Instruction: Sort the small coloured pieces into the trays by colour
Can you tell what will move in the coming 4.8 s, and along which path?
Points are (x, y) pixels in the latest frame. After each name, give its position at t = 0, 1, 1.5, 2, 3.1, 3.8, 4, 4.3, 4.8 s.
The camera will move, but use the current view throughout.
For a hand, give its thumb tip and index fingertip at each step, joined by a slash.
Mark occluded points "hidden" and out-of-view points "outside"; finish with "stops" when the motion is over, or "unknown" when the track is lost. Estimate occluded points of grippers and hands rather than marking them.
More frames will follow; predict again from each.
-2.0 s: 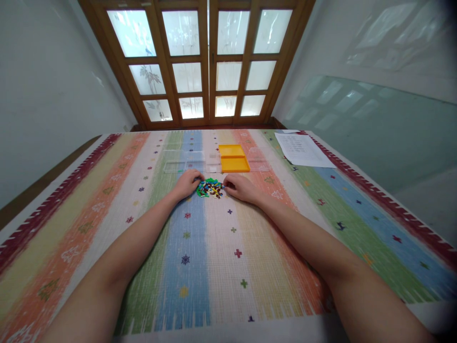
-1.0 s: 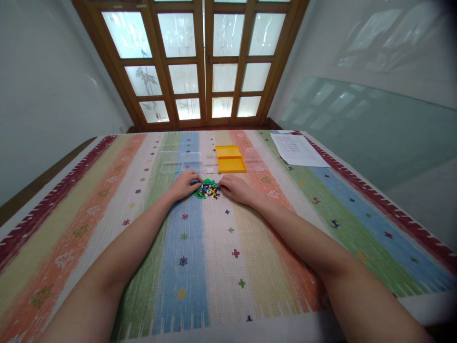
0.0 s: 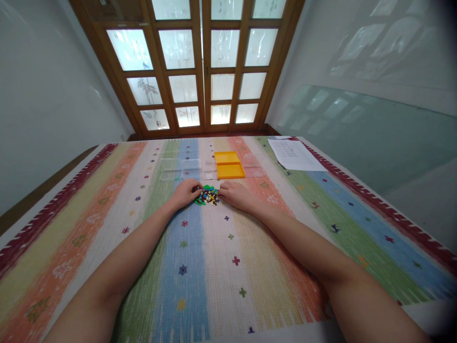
small black piece: hidden hidden hidden hidden hidden hidden hidden (219, 192) (231, 176)
left hand: (203, 191)/(203, 191) (201, 187)/(205, 187) (206, 190)/(208, 189) (206, 190)/(207, 190) (178, 171)/(182, 169) (171, 174)/(174, 172) (174, 175)/(178, 174) (179, 177)/(183, 177) (181, 177)/(185, 177)
right hand: (219, 196)/(219, 198) (242, 173)/(240, 175) (223, 189)/(223, 191) (221, 193)/(221, 194) (220, 194)/(217, 191) (221, 194)/(220, 195) (223, 195)/(219, 195) (222, 194)/(219, 194) (234, 177)/(231, 178)

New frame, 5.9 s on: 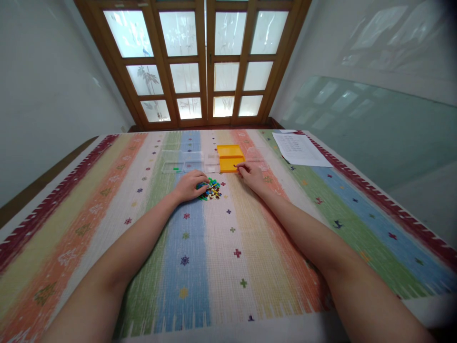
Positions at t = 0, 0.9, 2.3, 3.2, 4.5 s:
left hand: (208, 187)/(210, 185) (208, 188)/(212, 189) (209, 193)/(212, 193) (204, 185)/(205, 185) (192, 170)/(190, 159)
right hand: (241, 169)/(236, 168) (225, 181)/(223, 185) stops

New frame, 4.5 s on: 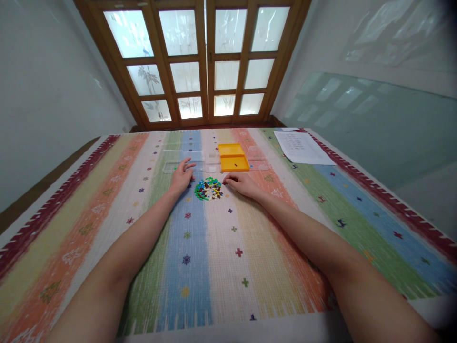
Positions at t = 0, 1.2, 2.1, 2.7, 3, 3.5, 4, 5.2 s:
small white piece: hidden hidden hidden hidden hidden hidden (220, 179) (244, 164)
left hand: (193, 170)/(191, 158) (199, 184)/(202, 183) (198, 182)/(205, 183) (198, 185)/(199, 185) (189, 171)/(191, 170) (174, 166)/(175, 166) (183, 168)/(184, 167) (204, 179)/(204, 180)
right hand: (227, 181)/(224, 184) (225, 183)/(223, 185) (225, 183)/(223, 185) (225, 183)/(223, 185) (226, 183)/(223, 185) (226, 183)/(223, 186) (224, 184)/(219, 182) (245, 164)/(244, 166)

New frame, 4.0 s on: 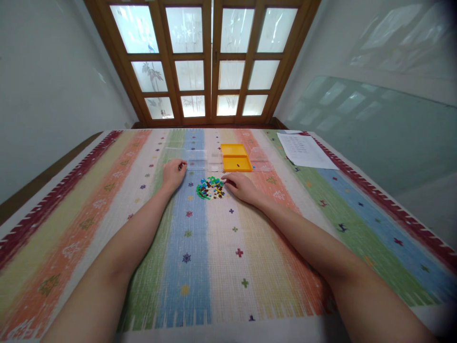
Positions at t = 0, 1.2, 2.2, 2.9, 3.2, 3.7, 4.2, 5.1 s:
small white piece: (223, 179) (247, 164) hidden hidden hidden hidden hidden hidden
small green piece: hidden hidden (210, 176) (200, 169) (177, 163) (179, 165) stops
left hand: (185, 166)/(186, 166) (206, 178)/(207, 179) (208, 178)/(212, 178) (201, 170)/(202, 171) (181, 162)/(182, 163) (186, 166)/(188, 166) (209, 191)/(211, 178) (225, 194)/(223, 177)
right hand: (227, 184)/(222, 182) (248, 165)/(247, 166) (234, 168)/(233, 170) (225, 181)/(224, 184) (225, 182)/(224, 185) (220, 188)/(219, 184) (212, 199)/(215, 182) (226, 175)/(227, 181)

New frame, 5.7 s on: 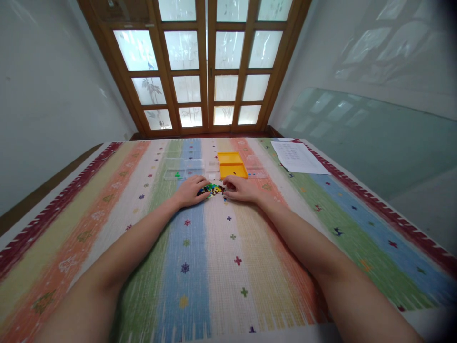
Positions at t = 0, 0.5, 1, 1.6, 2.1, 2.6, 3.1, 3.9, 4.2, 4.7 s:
small black piece: hidden hidden hidden (222, 184) (236, 168) stops
small green piece: hidden hidden hidden hidden hidden hidden (211, 185) (177, 178) (174, 180) hidden
left hand: (210, 194)/(212, 186) (205, 190)/(206, 186) (202, 186)/(204, 187) (205, 189)/(207, 189) (206, 189)/(207, 189) (209, 189)/(213, 185) (210, 189)/(215, 186) (178, 168)/(184, 167) (169, 168)/(172, 166) (183, 174)/(187, 173)
right hand: (225, 193)/(224, 187) (223, 188)/(223, 189) (223, 186)/(222, 187) (225, 185)/(220, 185) (237, 171)/(234, 169) (226, 182)/(222, 182) (225, 183)/(221, 183) (226, 184)/(221, 184) stops

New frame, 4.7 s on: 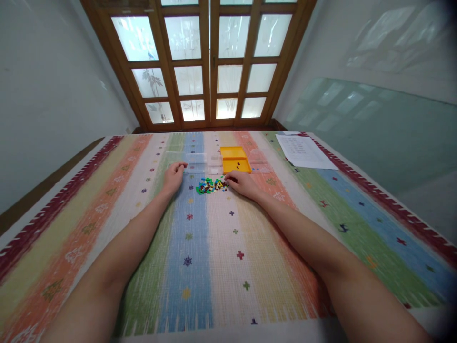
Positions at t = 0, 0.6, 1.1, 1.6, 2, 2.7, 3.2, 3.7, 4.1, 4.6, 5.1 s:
small blue piece: hidden hidden (218, 181) (254, 159) (260, 161) stops
small green piece: hidden hidden hidden hidden hidden hidden (197, 185) (196, 185) (193, 182) (173, 167) (177, 170)
left hand: (184, 168)/(189, 167) (204, 181)/(207, 182) (205, 182)/(207, 183) (202, 182)/(205, 183) (202, 182)/(205, 182) (194, 188)/(197, 188) (194, 188)/(198, 188) (196, 186)/(196, 188) (193, 183)/(195, 185) (172, 166)/(173, 167) (176, 168)/(177, 169)
right hand: (228, 181)/(224, 181) (220, 185)/(215, 180) (219, 185)/(218, 186) (252, 161)/(250, 162) (258, 159)/(256, 163) (243, 165)/(241, 169) (241, 168)/(238, 171) (239, 169)/(237, 172) (239, 170)/(237, 173) (231, 176)/(229, 179) (231, 185)/(227, 186)

